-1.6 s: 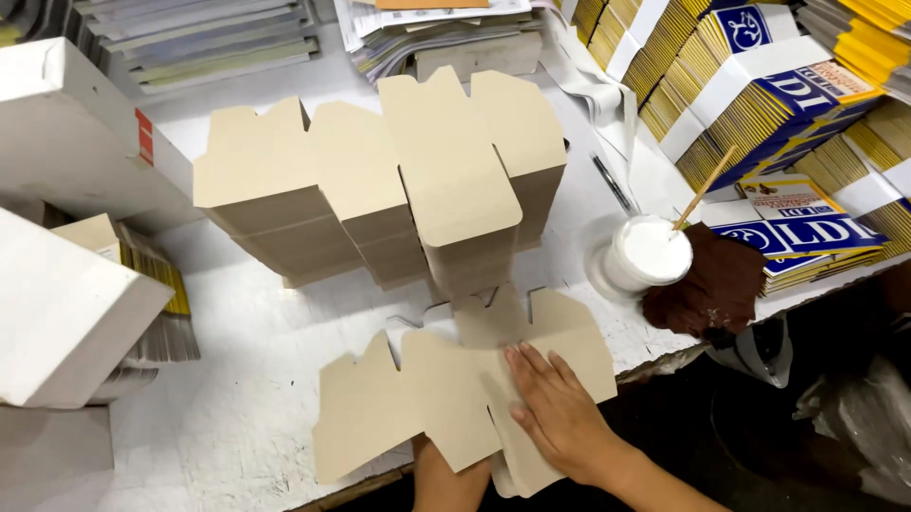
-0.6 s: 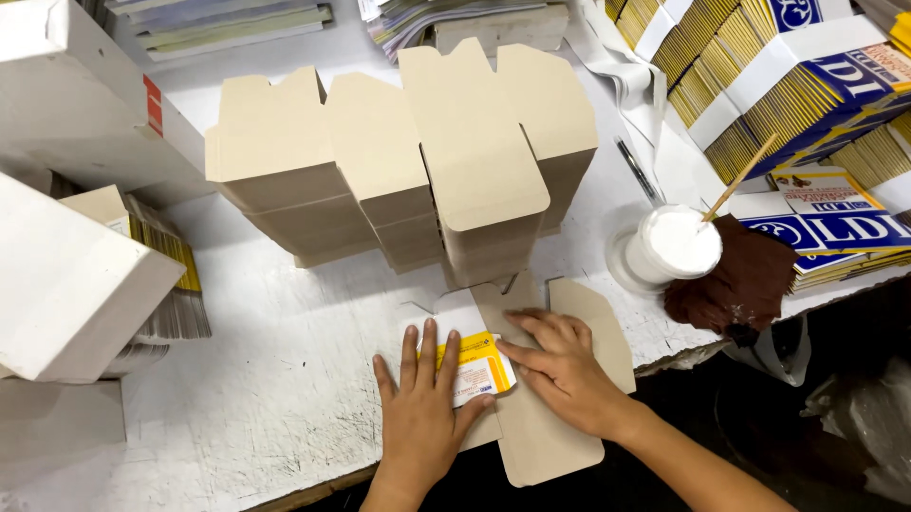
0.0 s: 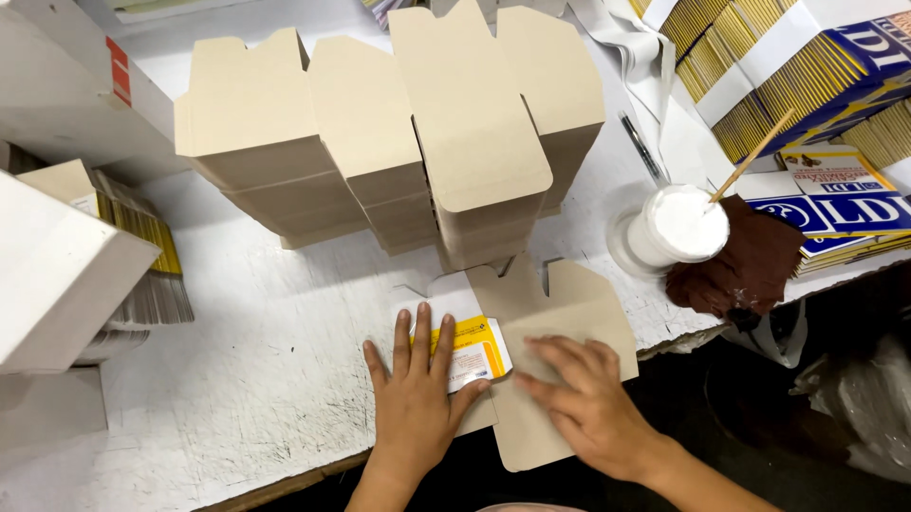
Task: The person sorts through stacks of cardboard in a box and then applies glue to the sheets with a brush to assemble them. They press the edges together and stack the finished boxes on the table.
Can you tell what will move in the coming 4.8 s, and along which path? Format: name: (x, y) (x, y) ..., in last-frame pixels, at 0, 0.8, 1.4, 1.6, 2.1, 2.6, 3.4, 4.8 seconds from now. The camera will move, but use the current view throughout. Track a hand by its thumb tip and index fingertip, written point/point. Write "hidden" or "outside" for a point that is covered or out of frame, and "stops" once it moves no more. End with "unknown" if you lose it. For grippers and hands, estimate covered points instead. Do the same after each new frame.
die-cut carton blank, tan inside with yellow and white print: (410, 105) (410, 105) (410, 105) (410, 105) (490, 359) (482, 364) (499, 371) (501, 368)
left hand: (488, 382)/(446, 318) (492, 387)/(451, 322) (528, 403)/(501, 343) (525, 404)/(498, 344) (522, 412)/(497, 355) (467, 400)/(460, 361) (463, 380)/(445, 330) (483, 395)/(449, 326)
right hand: (552, 400)/(520, 372) (522, 363)/(525, 304) (545, 252)/(566, 174) (484, 202)/(480, 56) (593, 430)/(550, 393) (521, 386)/(518, 327) (661, 273)/(683, 236) (537, 355)/(514, 330)

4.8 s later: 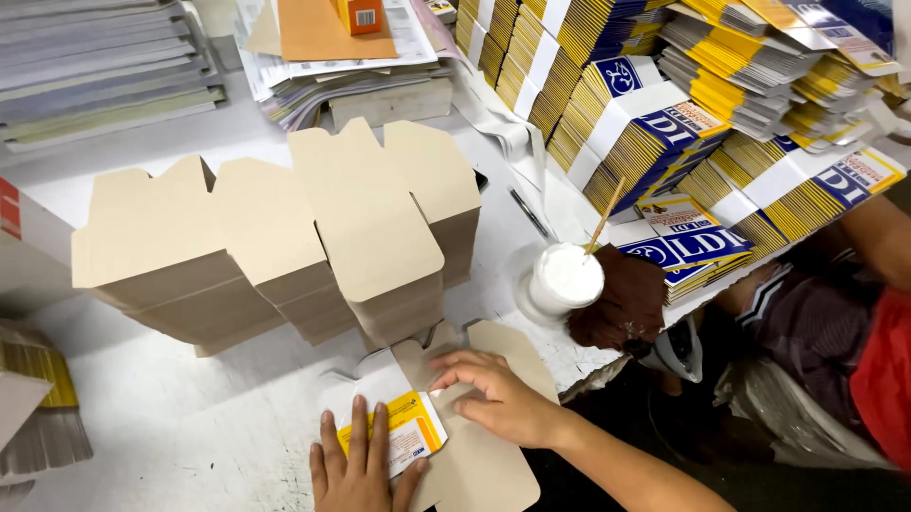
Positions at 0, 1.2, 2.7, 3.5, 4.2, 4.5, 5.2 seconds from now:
die-cut carton blank, tan inside with yellow and white print: (438, 432) (422, 430) (414, 428) (420, 436) hidden hidden hidden
die-cut carton blank, tan inside with yellow and white print: (307, 210) (307, 210) (307, 210) (307, 210) (422, 439) stops
left hand: (423, 464)/(380, 400) (422, 454)/(374, 402) (457, 460)/(421, 402) (461, 463)/(427, 408) (438, 480)/(417, 434) (414, 492)/(396, 455) (422, 463)/(369, 404)
right hand: (462, 412)/(438, 392) (458, 415)/(438, 411) (449, 409)/(444, 351) (387, 283)/(334, 217) (460, 446)/(450, 383) (455, 433)/(450, 373) (455, 406)/(425, 398)

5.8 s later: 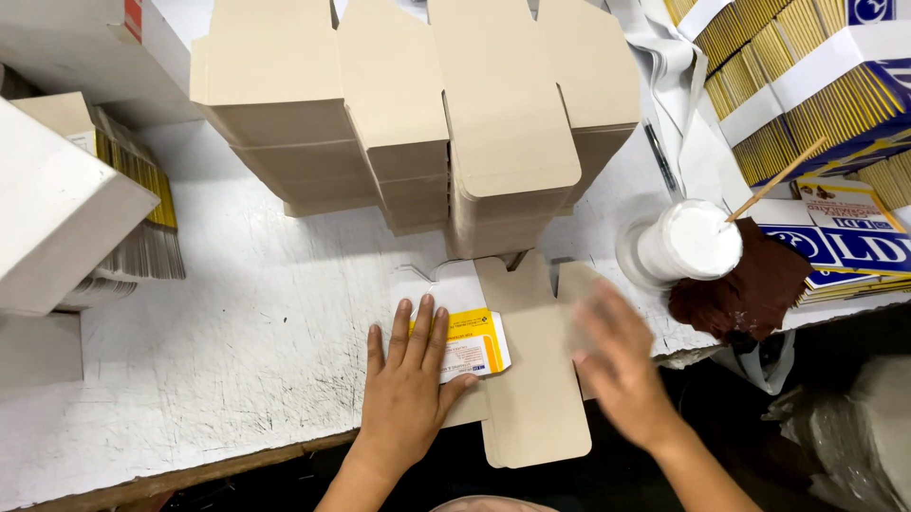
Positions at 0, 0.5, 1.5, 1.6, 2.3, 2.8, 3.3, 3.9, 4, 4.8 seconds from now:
die-cut carton blank, tan inside with yellow and white print: (440, 78) (440, 78) (440, 78) (440, 78) (479, 380) (473, 368) (487, 368) (489, 362) (487, 370) (488, 358)
left hand: (476, 380)/(439, 311) (475, 378)/(437, 311) (515, 398)/(500, 332) (514, 398)/(500, 331) (506, 391)/(486, 329) (429, 382)/(420, 329) (463, 374)/(439, 316) (478, 386)/(430, 313) stops
right hand: (576, 366)/(562, 328) (533, 359)/(538, 294) (524, 196)/(538, 45) (522, 198)/(515, 57) (522, 407)/(522, 343) (520, 372)/(528, 315) (648, 302)/(687, 238) (677, 291)/(713, 245) (693, 295)/(714, 257) (514, 339)/(498, 325)

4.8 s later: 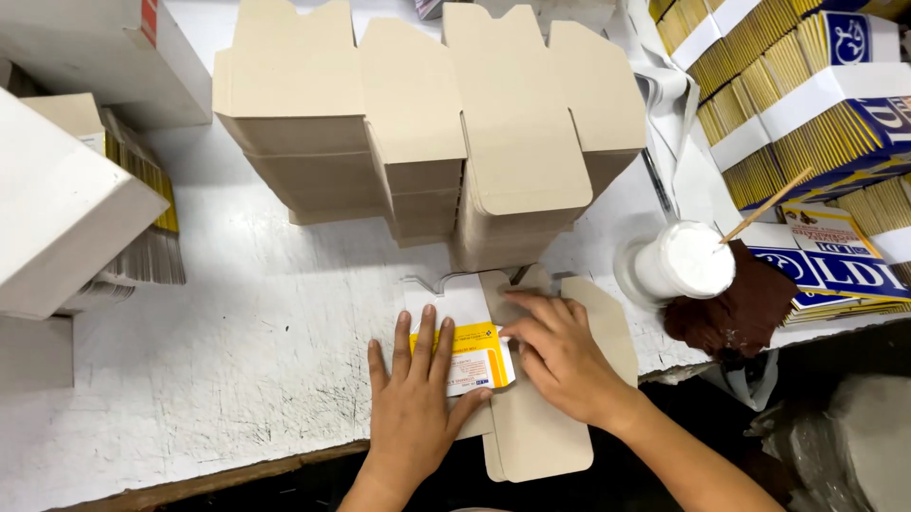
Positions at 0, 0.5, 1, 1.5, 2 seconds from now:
left hand: (489, 392)/(443, 321) (490, 392)/(443, 322) (488, 393)/(442, 324) (529, 414)/(505, 345) (532, 416)/(511, 348)
right hand: (523, 351)/(507, 337) (562, 403)/(538, 373) (540, 378)/(542, 316) (533, 362)/(546, 294) (545, 209)/(530, 104)

